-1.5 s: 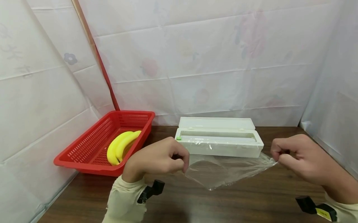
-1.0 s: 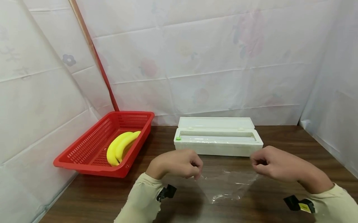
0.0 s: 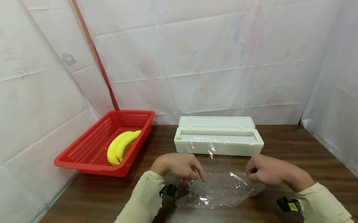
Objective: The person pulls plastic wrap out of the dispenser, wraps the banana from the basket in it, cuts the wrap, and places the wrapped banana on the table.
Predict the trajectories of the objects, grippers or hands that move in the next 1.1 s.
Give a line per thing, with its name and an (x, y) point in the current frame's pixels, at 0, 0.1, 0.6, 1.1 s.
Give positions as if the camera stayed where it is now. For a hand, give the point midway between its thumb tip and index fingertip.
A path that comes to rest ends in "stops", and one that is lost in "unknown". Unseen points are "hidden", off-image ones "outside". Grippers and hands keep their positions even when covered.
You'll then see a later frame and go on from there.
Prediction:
left hand: (196, 180) (195, 177) (187, 157) (179, 145)
right hand: (253, 180) (252, 182) (245, 173) (254, 148)

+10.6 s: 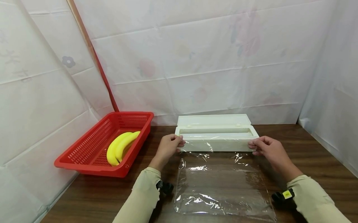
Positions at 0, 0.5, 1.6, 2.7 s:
clear plastic wrap sheet: (221, 177) (220, 176) (221, 176) (220, 170)

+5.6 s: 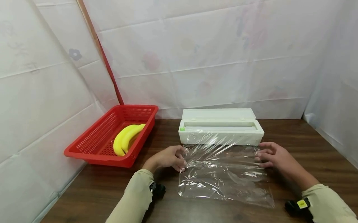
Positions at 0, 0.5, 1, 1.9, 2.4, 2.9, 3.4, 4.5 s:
clear plastic wrap sheet: (223, 166) (224, 168) (224, 170) (225, 173) (224, 173) (224, 174) (224, 173) (226, 175)
left hand: (182, 159) (183, 167) (183, 170) (181, 174) (181, 178) (180, 180) (180, 178) (184, 173)
right hand: (254, 149) (252, 158) (253, 164) (254, 167) (254, 168) (254, 166) (254, 171) (256, 172)

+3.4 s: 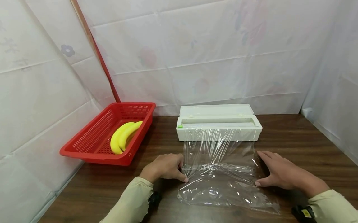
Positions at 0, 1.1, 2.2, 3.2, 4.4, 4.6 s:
left hand: (179, 176) (182, 171) (186, 171) (186, 170) (192, 172) (192, 172)
right hand: (252, 167) (255, 168) (252, 175) (253, 176) (247, 175) (247, 176)

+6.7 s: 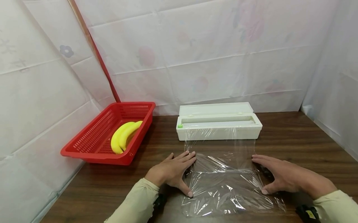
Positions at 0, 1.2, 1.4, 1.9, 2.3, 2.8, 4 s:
right hand: (252, 175) (254, 175) (251, 168) (249, 161) (243, 174) (244, 176) (246, 176)

